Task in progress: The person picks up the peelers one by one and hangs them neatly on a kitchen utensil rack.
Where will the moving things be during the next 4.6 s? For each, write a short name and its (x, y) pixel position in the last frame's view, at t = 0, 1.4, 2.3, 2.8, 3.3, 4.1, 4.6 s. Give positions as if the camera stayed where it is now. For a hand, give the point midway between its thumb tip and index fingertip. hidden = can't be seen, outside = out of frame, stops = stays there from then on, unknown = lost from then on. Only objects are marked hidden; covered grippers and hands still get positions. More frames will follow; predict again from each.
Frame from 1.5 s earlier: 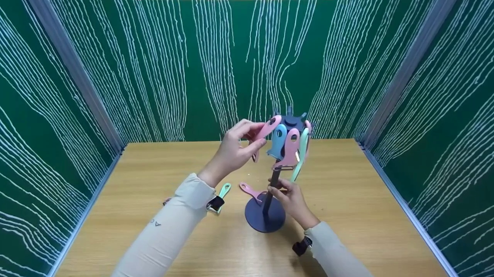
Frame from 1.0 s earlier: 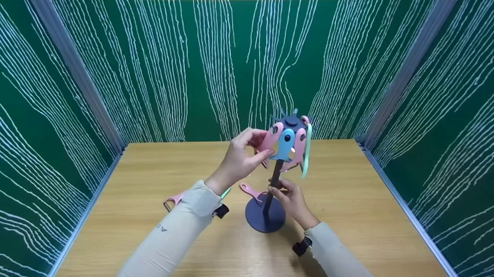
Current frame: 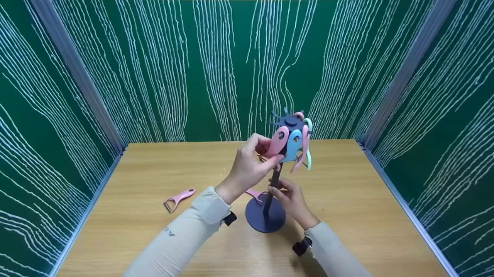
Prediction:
left hand: (287, 149) (253, 150) (230, 165) (220, 173) (213, 178) (204, 182) (202, 183)

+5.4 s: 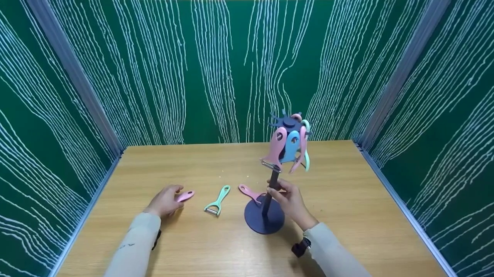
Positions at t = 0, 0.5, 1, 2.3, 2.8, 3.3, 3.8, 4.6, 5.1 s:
pink peeler: (181, 199) (181, 198) (181, 191) (195, 177) (202, 170) (206, 164) (210, 157) (228, 144) (237, 138)
left hand: (193, 194) (191, 199) (192, 188) (207, 176) (215, 169) (219, 163) (223, 154) (239, 142) (248, 136)

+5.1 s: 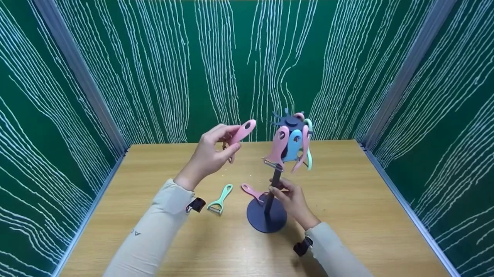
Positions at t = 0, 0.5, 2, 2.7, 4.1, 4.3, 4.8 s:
pink peeler: (239, 135) (250, 131) (268, 141) (280, 147) stops
left hand: (251, 135) (261, 131) (280, 140) (291, 151) (260, 163) (256, 167) (250, 176)

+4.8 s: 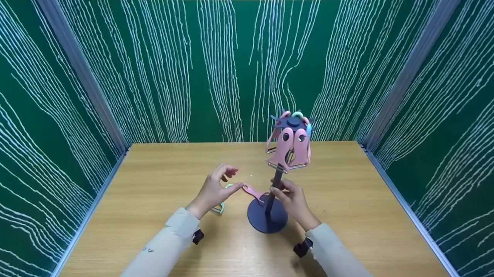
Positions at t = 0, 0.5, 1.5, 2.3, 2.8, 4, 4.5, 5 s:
mint green peeler: (221, 204) (221, 204) (221, 204) (224, 196) (225, 196) (228, 190) (228, 186) (227, 183)
left hand: (251, 176) (247, 181) (241, 188) (238, 195) (235, 200) (238, 190) (239, 188) (240, 184)

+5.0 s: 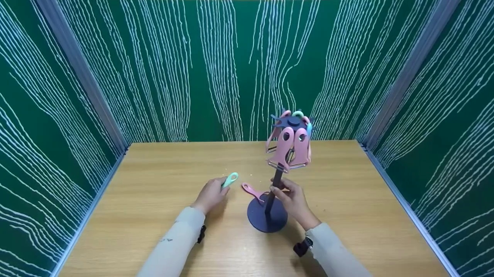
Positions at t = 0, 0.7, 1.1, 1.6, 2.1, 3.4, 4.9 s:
mint green peeler: (227, 183) (226, 178) (229, 174) (233, 166) (236, 157) (246, 133) (268, 136)
left hand: (240, 183) (239, 176) (242, 172) (245, 166) (248, 157) (258, 133) (279, 137)

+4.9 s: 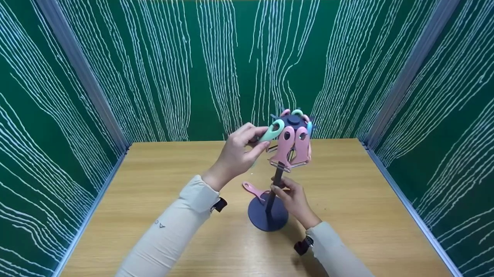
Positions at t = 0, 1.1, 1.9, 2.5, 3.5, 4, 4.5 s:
mint green peeler: (268, 135) (280, 148) stops
left hand: (279, 136) (290, 148) (270, 160) (264, 172) (266, 187) (267, 192) (271, 193)

